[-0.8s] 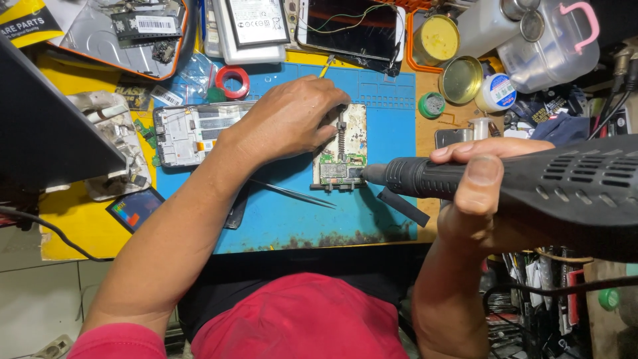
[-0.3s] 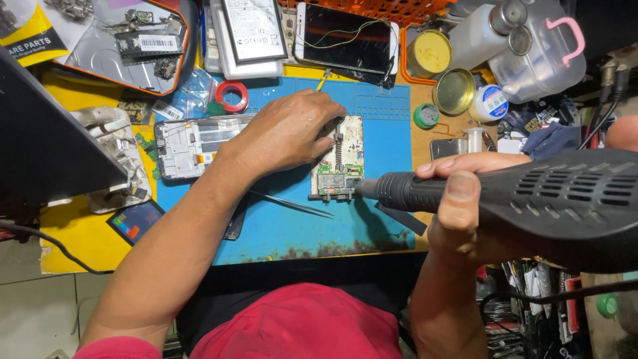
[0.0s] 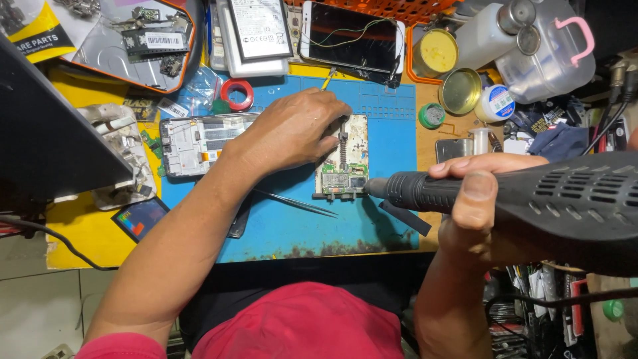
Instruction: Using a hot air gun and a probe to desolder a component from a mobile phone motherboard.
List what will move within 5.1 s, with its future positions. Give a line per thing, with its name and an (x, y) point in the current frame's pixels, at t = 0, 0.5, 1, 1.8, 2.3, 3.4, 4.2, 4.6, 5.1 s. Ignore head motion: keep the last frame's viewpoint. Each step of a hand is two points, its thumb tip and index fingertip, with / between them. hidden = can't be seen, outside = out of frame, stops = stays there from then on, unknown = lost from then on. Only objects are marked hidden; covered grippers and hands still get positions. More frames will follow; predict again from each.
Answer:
right hand: (477, 164)/(472, 177) (481, 161)/(475, 170) (484, 163)/(486, 176) (482, 163)/(476, 174) stops

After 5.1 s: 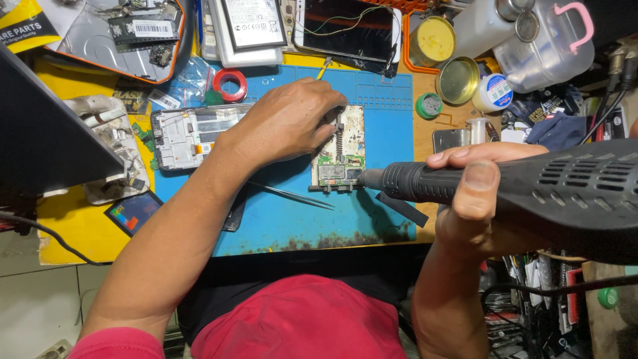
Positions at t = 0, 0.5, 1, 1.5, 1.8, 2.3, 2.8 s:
black hot air gun: (524, 189) (523, 189) (530, 187) (532, 184) (520, 189) (529, 191) (535, 197)
right hand: (479, 154)/(473, 167) (478, 156)/(470, 165) (484, 154)/(477, 165) (483, 150)/(480, 165) (471, 152)/(467, 164) (480, 156)/(478, 168) (488, 164)/(476, 172)

